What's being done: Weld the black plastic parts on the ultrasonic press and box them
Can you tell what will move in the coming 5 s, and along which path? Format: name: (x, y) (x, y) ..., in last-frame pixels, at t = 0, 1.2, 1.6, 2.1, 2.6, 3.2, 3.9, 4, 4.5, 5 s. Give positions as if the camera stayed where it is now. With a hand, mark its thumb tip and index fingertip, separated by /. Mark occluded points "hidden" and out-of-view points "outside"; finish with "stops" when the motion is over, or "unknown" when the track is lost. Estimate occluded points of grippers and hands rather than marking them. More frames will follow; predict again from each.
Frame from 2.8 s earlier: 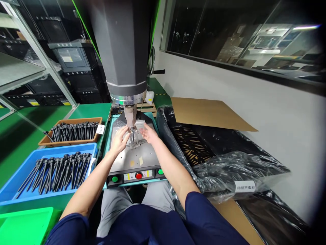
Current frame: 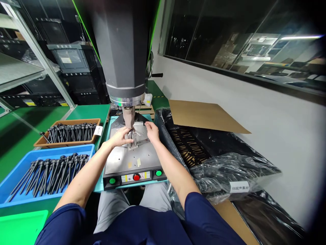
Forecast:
clear plastic film: (135, 132) (130, 136) (131, 135) (128, 135) (128, 135) (128, 135) (126, 138) (126, 138) (124, 139) (122, 138)
left hand: (134, 141)/(134, 129) (130, 136)/(131, 131) (131, 137)/(129, 133) (109, 158)/(107, 149) (110, 179)/(107, 168) (118, 162)/(117, 158) (126, 145)/(125, 145) (126, 144)/(125, 144) (124, 141)/(123, 139) (123, 141)/(120, 134)
right hand: (147, 124)/(145, 123) (131, 133)/(130, 127) (131, 133)/(131, 125) (157, 155)/(159, 147) (160, 173)/(163, 160) (159, 174)/(163, 160) (146, 159)/(145, 155) (139, 155)/(138, 152) (137, 136)/(136, 133) (131, 133)/(130, 129)

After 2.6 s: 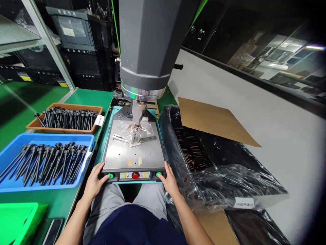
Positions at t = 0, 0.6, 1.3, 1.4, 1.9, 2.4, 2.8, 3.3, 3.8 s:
clear plastic film: (133, 130) (133, 130) (130, 134) (130, 135) (128, 135) (126, 135) (125, 135) (132, 135) (132, 135)
black plastic stem: (136, 129) (136, 129) (136, 129) (136, 129) (136, 129) (135, 131) (136, 133) (144, 158) (137, 165)
left hand: (108, 174)/(105, 162) (118, 159)/(117, 153) (130, 142)/(128, 141) (130, 141)/(128, 140) (129, 138)/(127, 135) (127, 138)/(124, 129) (127, 138)/(124, 129) (126, 148)/(125, 145) (138, 173)/(137, 169)
right hand: (160, 173)/(165, 161) (159, 174)/(165, 161) (149, 159)/(148, 154) (141, 154)/(140, 150) (142, 133)/(141, 129) (135, 129)/(135, 123) (136, 131)/(138, 127) (141, 158)/(144, 151) (136, 160)/(139, 153)

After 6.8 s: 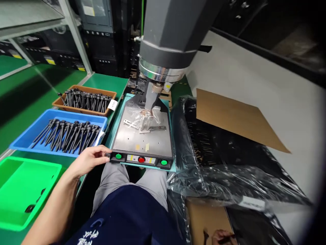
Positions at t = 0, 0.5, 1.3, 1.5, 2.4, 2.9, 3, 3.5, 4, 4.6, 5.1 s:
black plastic stem: hidden (155, 171) (146, 159) (147, 159) (156, 142) (157, 121) (157, 118) (152, 114) stops
small black plastic cap: (108, 154) (141, 151) (140, 152) (140, 151) (154, 132) (152, 118) (152, 115) hidden hidden hidden hidden
left hand: (110, 159)/(110, 154) (142, 155)/(143, 149) (138, 153)/(140, 148) (139, 153)/(141, 148) (140, 131)/(137, 129) (141, 119)/(137, 114) (142, 118)/(138, 112) (141, 117)/(137, 111) (142, 117)/(135, 110) (142, 117)/(132, 108) (141, 117)/(131, 109)

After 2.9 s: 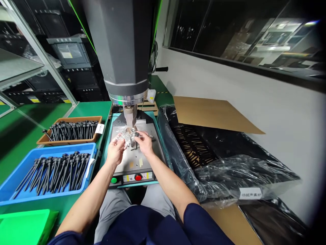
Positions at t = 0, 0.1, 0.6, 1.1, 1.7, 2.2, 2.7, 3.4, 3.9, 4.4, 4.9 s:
black plastic stem: (140, 137) (139, 135) (134, 131) (135, 132) (132, 134) stops
left hand: (125, 139)/(122, 134) (125, 138)/(122, 132) (125, 136)/(121, 131) (126, 136)/(120, 130) (127, 136)/(117, 129) (126, 136)/(117, 130) (117, 136)/(109, 132) (136, 142)/(135, 130) (135, 141)/(135, 130) (135, 142)/(135, 130) (115, 160)/(113, 152)
right hand: (135, 137)/(136, 132) (135, 135)/(135, 130) (132, 130)/(132, 125) (138, 130)/(136, 126) (146, 128)/(144, 129) (144, 129)/(142, 130) (143, 128)/(142, 129) (143, 129)/(141, 130) (151, 135)/(149, 137) (153, 136)/(152, 138) (162, 155)/(162, 152)

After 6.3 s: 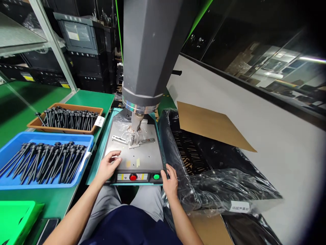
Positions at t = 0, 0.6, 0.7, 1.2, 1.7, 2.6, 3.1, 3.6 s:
clear plastic film: (133, 135) (129, 135) (129, 134) (126, 134) (127, 136) (130, 138) stops
black plastic stem: (134, 135) (134, 135) (134, 135) (136, 132) (138, 146) (133, 165) (107, 172) hidden
small black plastic cap: hidden hidden hidden hidden (142, 139) (137, 157) (109, 167) hidden
left hand: (121, 158)/(120, 153) (132, 141)/(131, 136) (131, 140)/(131, 136) (130, 140)/(130, 136) (129, 145)/(129, 142) (131, 172)/(131, 173) (110, 170)/(115, 167) (73, 165)/(71, 163)
right hand: (163, 171)/(165, 164) (138, 151)/(138, 149) (138, 146)/(137, 144) (136, 132)/(137, 127) (140, 141)/(142, 137) (130, 162)/(133, 155) (103, 175)/(107, 167) (116, 170)/(118, 158)

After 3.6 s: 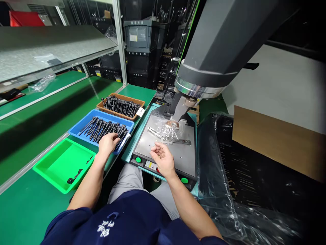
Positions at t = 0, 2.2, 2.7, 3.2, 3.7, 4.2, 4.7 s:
black plastic stem: hidden hidden hidden (211, 243) (175, 168) (170, 165) (167, 163)
small black plastic cap: hidden hidden hidden (153, 153) (160, 159) (156, 151) (156, 147)
left hand: (119, 138)/(118, 137) (81, 173)/(79, 172) unknown

